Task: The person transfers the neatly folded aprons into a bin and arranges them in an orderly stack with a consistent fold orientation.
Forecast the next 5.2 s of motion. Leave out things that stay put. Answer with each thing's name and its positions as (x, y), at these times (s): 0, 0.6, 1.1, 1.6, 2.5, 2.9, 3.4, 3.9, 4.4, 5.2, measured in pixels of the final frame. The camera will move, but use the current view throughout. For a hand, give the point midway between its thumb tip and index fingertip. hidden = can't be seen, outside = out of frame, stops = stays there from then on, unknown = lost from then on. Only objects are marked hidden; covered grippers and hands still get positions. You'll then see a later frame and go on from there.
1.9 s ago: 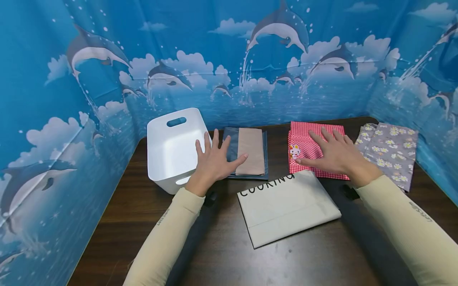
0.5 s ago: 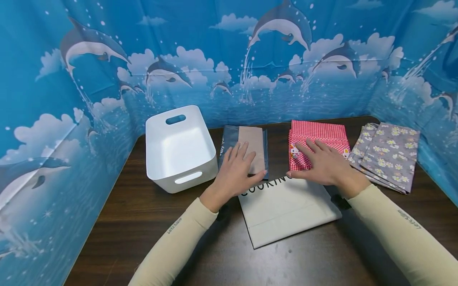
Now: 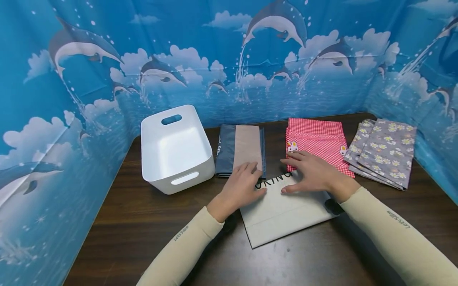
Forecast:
cream apron with COOKING lettering: (286, 208) (286, 208) (286, 209) (285, 209) (281, 211) (277, 211) (271, 210) (268, 206) (268, 204) (270, 197)
left hand: (259, 182) (256, 189) (255, 189) (256, 187) (254, 194) (250, 195) (240, 197) (237, 197) (236, 195) (236, 193)
right hand: (276, 175) (279, 184) (279, 184) (279, 185) (273, 187) (276, 184) (279, 178) (285, 181) (291, 185) (296, 176)

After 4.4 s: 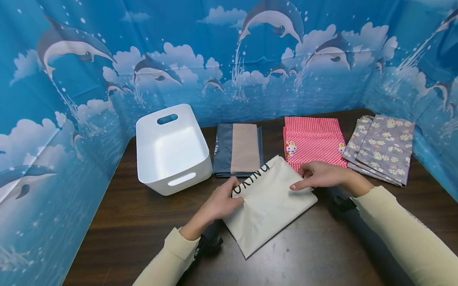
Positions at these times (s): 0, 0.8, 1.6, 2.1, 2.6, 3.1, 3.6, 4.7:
cream apron with COOKING lettering: (267, 203) (268, 197) (264, 178) (265, 173) (265, 160) (265, 151) (266, 152) (257, 146)
left hand: (235, 195) (234, 193) (236, 183) (238, 182) (242, 169) (240, 151) (244, 152) (233, 145)
right hand: (289, 184) (295, 174) (279, 163) (273, 163) (273, 152) (271, 146) (272, 148) (272, 141)

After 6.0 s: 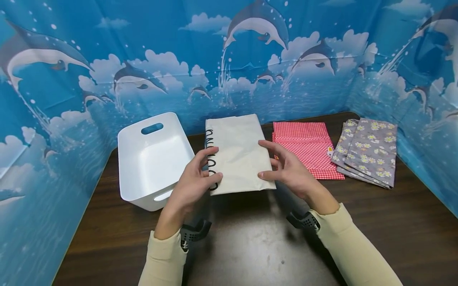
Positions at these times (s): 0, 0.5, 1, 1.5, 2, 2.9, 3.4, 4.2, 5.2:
cream apron with COOKING lettering: (238, 153) (237, 152) (234, 151) (229, 151) (227, 153) (224, 151) (219, 151) (202, 149) (187, 146)
left hand: (214, 160) (213, 161) (210, 160) (205, 159) (203, 160) (200, 159) (195, 159) (178, 158) (164, 156)
right hand: (253, 158) (253, 157) (253, 157) (248, 160) (247, 162) (245, 164) (240, 166) (222, 164) (209, 159)

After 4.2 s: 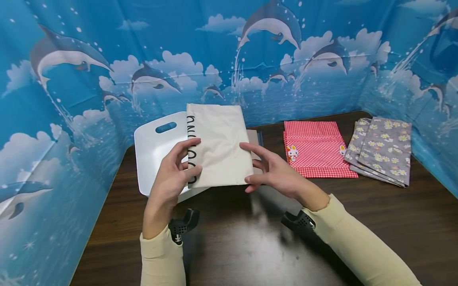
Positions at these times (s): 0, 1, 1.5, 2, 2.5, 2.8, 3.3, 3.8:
cream apron with COOKING lettering: (218, 145) (204, 143) (199, 143) (197, 144) (195, 144) stops
left hand: (195, 154) (181, 153) (177, 154) (176, 154) stops
right hand: (237, 161) (224, 156) (219, 155) (217, 154) stops

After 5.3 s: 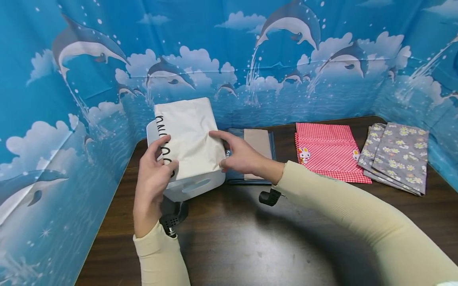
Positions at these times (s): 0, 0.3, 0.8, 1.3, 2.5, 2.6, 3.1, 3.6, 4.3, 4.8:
cream apron with COOKING lettering: (189, 138) (181, 139) (177, 139) (179, 138) (181, 140) stops
left hand: (167, 148) (159, 148) stops
right hand: (209, 148) (202, 149) stops

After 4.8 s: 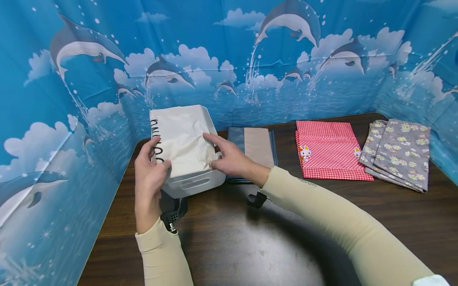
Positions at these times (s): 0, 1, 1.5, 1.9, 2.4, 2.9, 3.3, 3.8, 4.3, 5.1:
cream apron with COOKING lettering: (182, 141) (180, 142) (179, 142) (179, 142) (180, 142) (179, 141) (179, 141) (177, 150) (182, 155) (182, 155)
left hand: (157, 149) (157, 150) (156, 150) (156, 150) (156, 150) (156, 150) (156, 149) (139, 149) (143, 146) (209, 144)
right hand: (202, 148) (201, 148) (201, 149) (200, 148) (201, 148) (200, 148) (200, 148) (192, 148) (207, 148) (235, 152)

